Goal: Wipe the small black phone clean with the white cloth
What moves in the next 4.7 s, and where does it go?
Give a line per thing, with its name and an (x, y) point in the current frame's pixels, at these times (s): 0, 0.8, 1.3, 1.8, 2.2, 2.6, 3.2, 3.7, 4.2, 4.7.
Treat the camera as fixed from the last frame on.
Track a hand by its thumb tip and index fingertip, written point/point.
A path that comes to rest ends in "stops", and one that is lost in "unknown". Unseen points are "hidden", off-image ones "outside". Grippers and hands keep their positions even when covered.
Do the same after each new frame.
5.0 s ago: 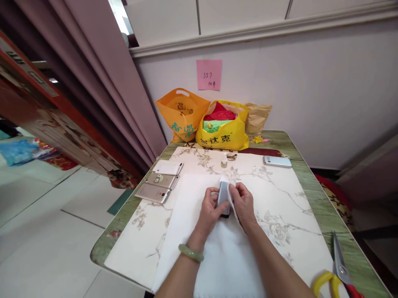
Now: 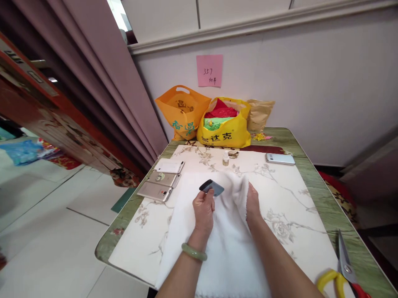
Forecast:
small black and silver phone: (211, 188) (224, 201) (221, 201) (224, 202) (215, 205) (217, 205) (216, 193) (221, 204) (222, 204) (224, 195)
white cloth: (218, 234) (217, 238) (216, 239) (217, 238) (213, 242) (214, 241) (214, 242) (217, 238) stops
left hand: (212, 190)/(212, 196) (226, 201)/(225, 192) (226, 201)/(223, 197) (221, 195)/(222, 194) (215, 193)/(219, 198) (219, 195)/(223, 197) (218, 195)/(217, 192) (218, 195)/(224, 201) (220, 195)/(224, 201) (224, 199)/(223, 197)
right hand: (245, 180)/(239, 186) (234, 184)/(232, 186) (234, 184)/(235, 195) (261, 183)/(240, 181) (226, 190)/(233, 182) (226, 190)/(229, 195) (247, 181)/(243, 189) (236, 187)/(232, 189) (230, 187)/(232, 193) (240, 186)/(240, 194)

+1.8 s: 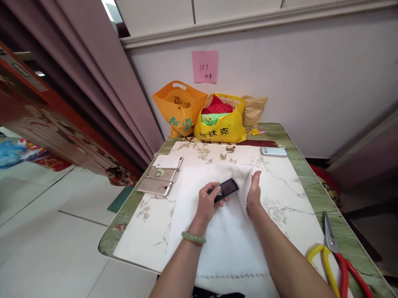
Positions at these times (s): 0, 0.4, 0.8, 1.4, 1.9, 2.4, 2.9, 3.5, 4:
small black and silver phone: (223, 190) (214, 194) (216, 194) (215, 183) (221, 193) (221, 193) (223, 184) (220, 193) (223, 192)
right hand: (257, 172)/(237, 172) (225, 180)/(231, 173) (224, 180)/(227, 184) (244, 171)/(240, 179) (234, 176)/(230, 179) (228, 177)/(230, 183) (237, 176)/(238, 183) (222, 181)/(219, 187) (228, 178)/(223, 184)

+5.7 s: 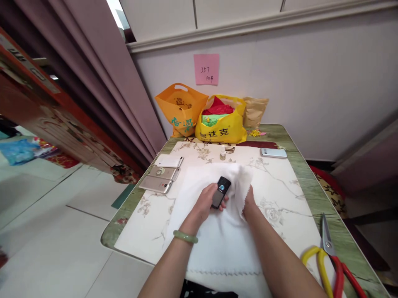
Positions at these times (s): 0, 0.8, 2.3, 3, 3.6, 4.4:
small black and silver phone: (220, 193) (213, 203) (218, 197) (216, 191) (202, 191) (211, 192)
left hand: (218, 183)/(222, 190) (214, 190)/(221, 194) (216, 189)/(222, 199) (214, 187)/(217, 186) (196, 183)/(199, 190) (210, 185)/(209, 191)
right hand: (241, 175)/(227, 191) (218, 185)/(219, 180) (221, 185)/(220, 187) (229, 180)/(227, 186) (213, 195)/(211, 196) (216, 186)/(215, 187)

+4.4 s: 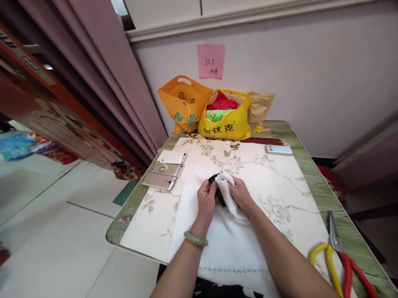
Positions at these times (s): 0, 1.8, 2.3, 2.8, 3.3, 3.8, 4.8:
small black and silver phone: (218, 190) (216, 190) (225, 190) (222, 182) (227, 188) (217, 180) (224, 203)
white cloth: (221, 222) (221, 218) (220, 219) (219, 218) (220, 219) (220, 220) (216, 213)
left hand: (217, 183)/(215, 188) (228, 192)/(225, 194) (225, 188)/(224, 195) (224, 187)/(223, 189) (227, 188)/(225, 191) (219, 182)/(217, 188) (228, 192)/(228, 195)
right hand: (223, 184)/(221, 184) (228, 178)/(231, 177) (233, 177)/(234, 181) (236, 174)/(230, 184) (232, 179)/(234, 180) (225, 185)/(222, 183) (223, 181)/(223, 178)

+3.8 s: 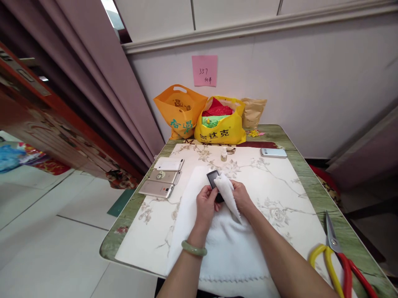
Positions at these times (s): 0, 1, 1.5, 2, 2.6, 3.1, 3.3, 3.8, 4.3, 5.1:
small black and silver phone: (215, 185) (223, 209) (221, 191) (223, 192) (212, 182) (216, 191) (218, 194) (222, 203) (217, 196) (217, 193)
white cloth: (220, 226) (215, 219) (221, 220) (227, 221) (228, 209) (220, 217) (220, 218) (218, 220) stops
left hand: (217, 187)/(215, 193) (226, 197)/(226, 200) (219, 190)/(219, 194) (223, 193)/(221, 194) (214, 181)/(212, 184) (224, 192)/(224, 194) (223, 193)/(223, 186) (223, 195)/(224, 193) (222, 191)/(220, 191) (209, 185)/(222, 187)

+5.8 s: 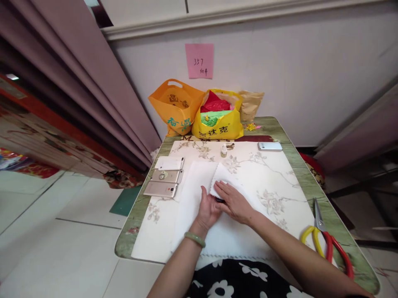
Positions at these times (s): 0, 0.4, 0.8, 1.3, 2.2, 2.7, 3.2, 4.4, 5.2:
small black and silver phone: (219, 199) (219, 198) (220, 196) (224, 194) (221, 197) (221, 193) (221, 190) (218, 198) (217, 201)
left hand: (205, 184)/(224, 184) (203, 186)/(222, 186) (211, 186)/(224, 184) (217, 190)/(227, 191) (207, 184)/(226, 184) (206, 184)/(221, 182) (226, 196)/(223, 183) (223, 205)/(215, 200) (223, 204)/(215, 200)
right hand: (216, 205)/(214, 185) (223, 223)/(218, 196) (220, 198)/(216, 183) (250, 171)/(248, 171) (216, 185)/(215, 172) (209, 203)/(207, 184) (233, 185)/(234, 175) (222, 186)/(223, 187) (219, 189)/(221, 191)

